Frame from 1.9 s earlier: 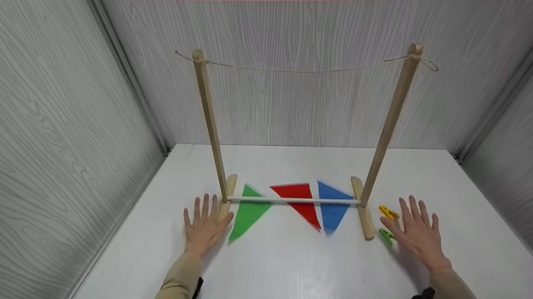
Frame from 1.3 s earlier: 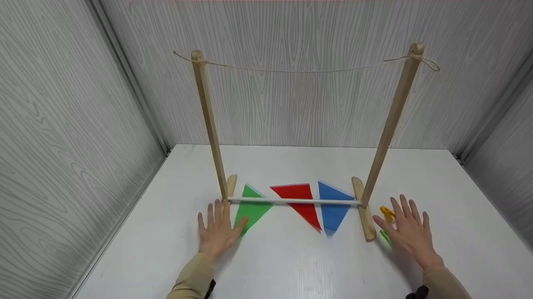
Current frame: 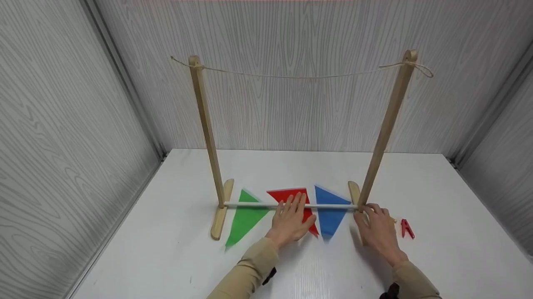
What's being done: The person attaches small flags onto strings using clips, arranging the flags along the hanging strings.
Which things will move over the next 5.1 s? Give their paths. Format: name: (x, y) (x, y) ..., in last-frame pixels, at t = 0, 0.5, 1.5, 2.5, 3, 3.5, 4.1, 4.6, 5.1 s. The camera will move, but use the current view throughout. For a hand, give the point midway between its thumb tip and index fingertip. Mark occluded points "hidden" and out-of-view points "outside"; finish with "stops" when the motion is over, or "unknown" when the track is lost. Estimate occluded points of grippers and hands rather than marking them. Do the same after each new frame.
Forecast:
blue triangular flag: (331, 211) (331, 211) (331, 213) (330, 223) (331, 228) (332, 231) (335, 234) (334, 234) (334, 228)
left hand: (305, 202) (322, 214) (323, 225) (322, 235) (322, 235) (324, 236) (325, 237) (327, 230) (327, 228)
right hand: (354, 206) (346, 207) (341, 212) (341, 212) (341, 212) (342, 213) (343, 219) (344, 219) (345, 207)

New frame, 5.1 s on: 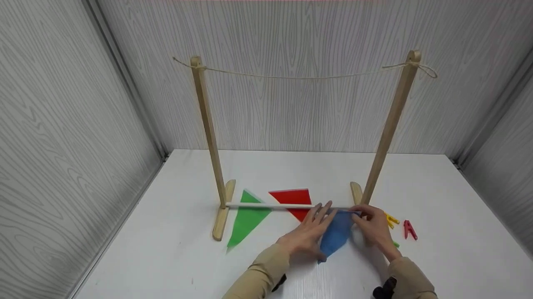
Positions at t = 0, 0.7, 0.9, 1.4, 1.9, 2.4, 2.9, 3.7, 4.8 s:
blue triangular flag: (336, 229) (337, 220) (337, 221) (336, 222) (338, 223) (335, 219) (334, 218) stops
red clothespin: (410, 230) (410, 230) (410, 230) (410, 230) (410, 230) (410, 230) (410, 230) (409, 229) (405, 212)
left hand: (330, 229) (317, 198) (313, 194) (310, 196) (310, 196) (308, 193) stops
right hand: (347, 208) (347, 201) (346, 200) (344, 201) (357, 199) (399, 210) (408, 223) (405, 230) (407, 212)

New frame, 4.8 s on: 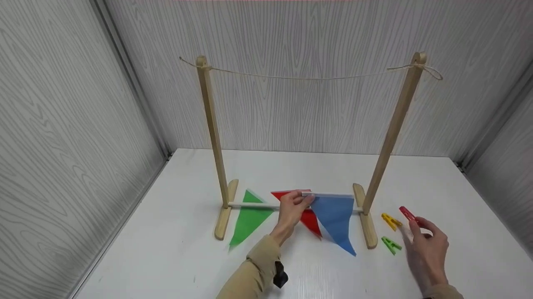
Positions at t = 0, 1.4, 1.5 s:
blue triangular flag: (336, 216) (333, 190) (333, 185)
red clothespin: (408, 214) (404, 160) (405, 153)
left hand: (309, 190) (306, 168) (305, 163)
right hand: (410, 215) (411, 156) (413, 149)

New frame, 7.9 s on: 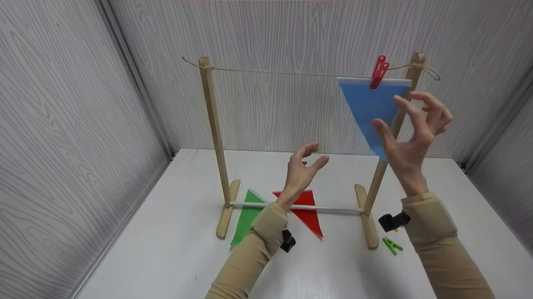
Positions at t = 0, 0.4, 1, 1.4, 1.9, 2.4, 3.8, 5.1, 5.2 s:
red triangular flag: (305, 207) (305, 207) (305, 207) (305, 207) (305, 207) (305, 207) (309, 222) (312, 231) (312, 232)
left hand: (320, 148) (308, 171) (301, 202) (301, 212) (303, 216) (303, 216) (305, 226) stops
right hand: (382, 106) (352, 150) (329, 191) (321, 201) (319, 208) stops

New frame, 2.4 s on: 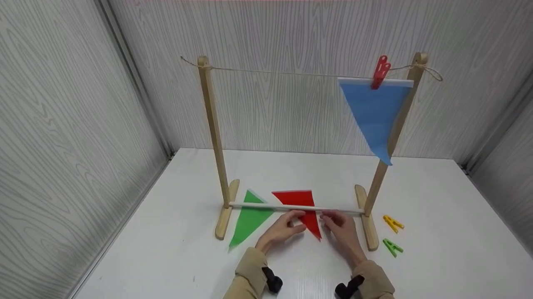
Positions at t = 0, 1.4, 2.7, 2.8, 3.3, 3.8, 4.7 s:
red triangular flag: (303, 207) (309, 224) (312, 232) (312, 233) (311, 233) (311, 235) (314, 237)
left hand: (302, 217) (304, 227) (305, 231) (305, 231) (306, 232) (303, 223) (298, 211)

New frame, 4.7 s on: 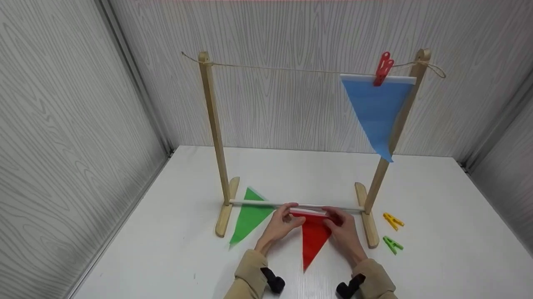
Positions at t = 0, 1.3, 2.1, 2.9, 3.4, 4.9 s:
green clothespin: (392, 244) (392, 244) (392, 244) (392, 244) (393, 244) (393, 230)
right hand: (318, 210) (325, 208) (371, 207) (388, 235) (388, 243) (390, 227)

